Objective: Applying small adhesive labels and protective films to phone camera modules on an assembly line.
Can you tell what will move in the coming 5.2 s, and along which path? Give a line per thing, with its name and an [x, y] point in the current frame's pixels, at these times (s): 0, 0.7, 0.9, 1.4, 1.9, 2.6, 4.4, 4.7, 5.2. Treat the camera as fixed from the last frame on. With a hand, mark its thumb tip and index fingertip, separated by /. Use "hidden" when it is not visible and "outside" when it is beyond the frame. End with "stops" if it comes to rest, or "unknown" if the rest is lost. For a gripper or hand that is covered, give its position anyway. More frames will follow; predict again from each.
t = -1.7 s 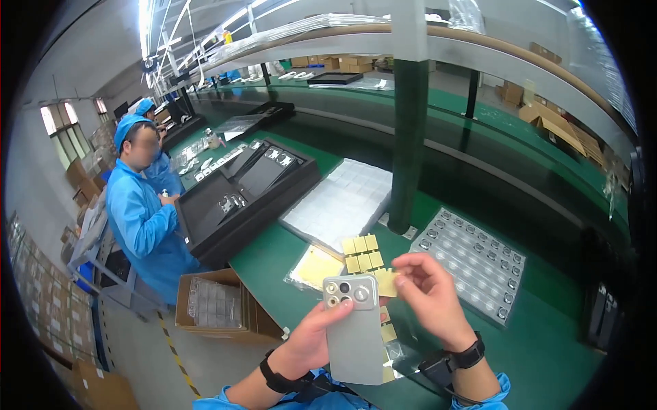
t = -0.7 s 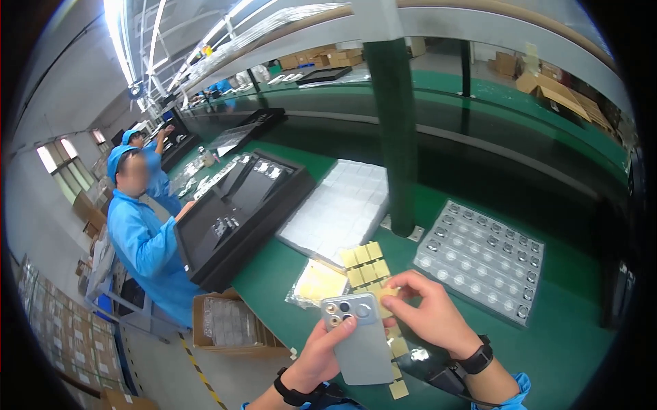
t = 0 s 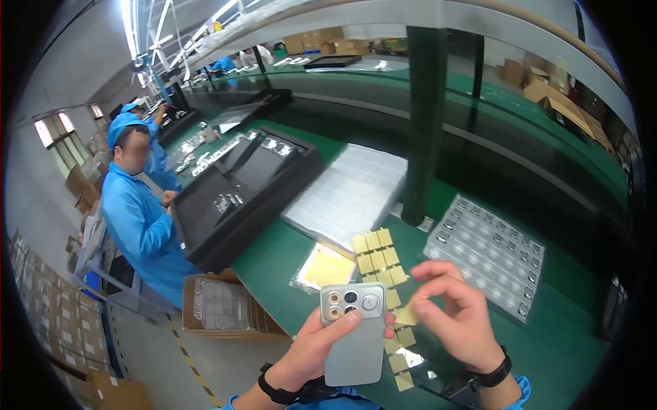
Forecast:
silver phone back cover: [354, 334] [374, 346] [375, 344] [380, 346] [380, 344] [372, 354] [409, 335] [414, 339] [412, 350]
small yellow protective film: [407, 315] [399, 323] [399, 319] [399, 316] [398, 321] [395, 329] hidden [427, 331] [430, 343]
left hand: [357, 313]/[379, 299] [379, 317]/[401, 314] [381, 313]/[399, 312] [397, 322]/[407, 311] [391, 321]/[400, 308] [385, 339]/[391, 322] [419, 337]/[427, 330] [416, 336]/[425, 331] [412, 348]/[426, 345]
right hand: [417, 308]/[417, 301] [404, 322]/[404, 319] [405, 318]/[405, 316] [408, 316]/[413, 314] [398, 314]/[404, 312] [396, 317]/[394, 300] [425, 328]/[423, 329] [422, 338]/[420, 330] [422, 342]/[421, 348]

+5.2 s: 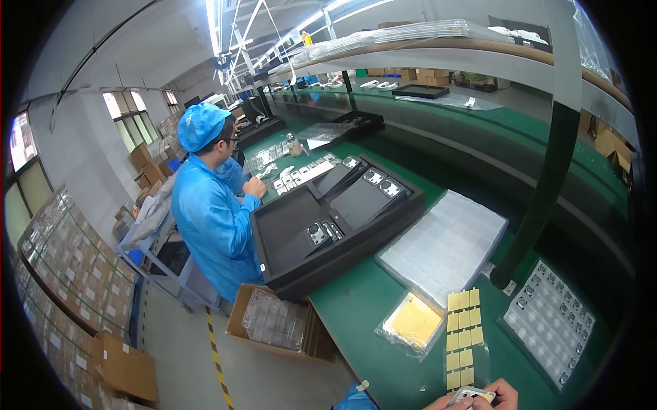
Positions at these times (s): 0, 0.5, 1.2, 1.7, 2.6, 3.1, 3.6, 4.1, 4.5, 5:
silver phone back cover: [469, 401] outside [455, 404] [450, 407] [466, 384] [494, 368] [386, 335] [264, 226] [302, 236] [301, 237]
small yellow protective film: [487, 397] [473, 395] [484, 383] [478, 386] [476, 351] [518, 335] hidden hidden hidden hidden
left hand: [471, 400]/[481, 398] [452, 372]/[471, 395] [450, 367]/[474, 374] [442, 380]/[457, 373] [446, 349]/[475, 342] [444, 369]/[459, 356] [389, 337]/[404, 309] [258, 216]/[263, 205] [299, 224]/[305, 216] [324, 308]/[324, 290]
right hand: [481, 395]/[477, 400] [488, 379]/[475, 385] [502, 385]/[510, 368] [501, 386]/[508, 375] [500, 384]/[505, 362] [510, 376]/[509, 366] [402, 406]/[405, 388] [487, 360]/[485, 353] [536, 380]/[534, 374] [532, 377]/[532, 372]

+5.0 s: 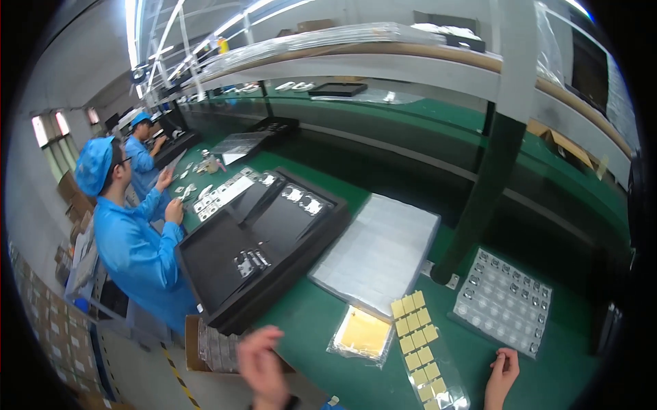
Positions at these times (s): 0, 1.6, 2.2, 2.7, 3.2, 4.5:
left hand: [273, 346]/[268, 328] outside/[281, 407] outside outside outside outside
right hand: [500, 355]/[498, 350] [435, 353]/[440, 339] [464, 364]/[462, 359] [464, 368]/[463, 367] [463, 366]/[462, 366] [471, 366]/[472, 363]

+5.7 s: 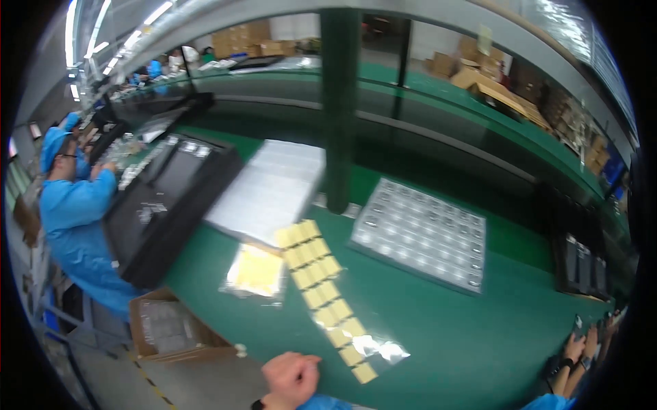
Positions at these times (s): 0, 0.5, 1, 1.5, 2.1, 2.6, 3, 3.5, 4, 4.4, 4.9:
phone back cover with black inner side: hidden hidden hidden [274, 302] [281, 307] [302, 320] [290, 332] [305, 338] [297, 346] [297, 354] [293, 360]
small black camera lens piece: [370, 220] [370, 220] [370, 220] [370, 220] [371, 221] [324, 282] [297, 316] [303, 306] [299, 318] [291, 324] [279, 331]
left hand: [311, 359]/[316, 361] [328, 363]/[324, 366] [378, 384]/[376, 337] [288, 315]/[305, 303] [297, 328]/[312, 307] [301, 315]/[309, 294] [301, 326]/[289, 301] [308, 326]/[303, 293] [307, 333]/[308, 304] [306, 345]/[309, 314] [280, 336]/[301, 319]

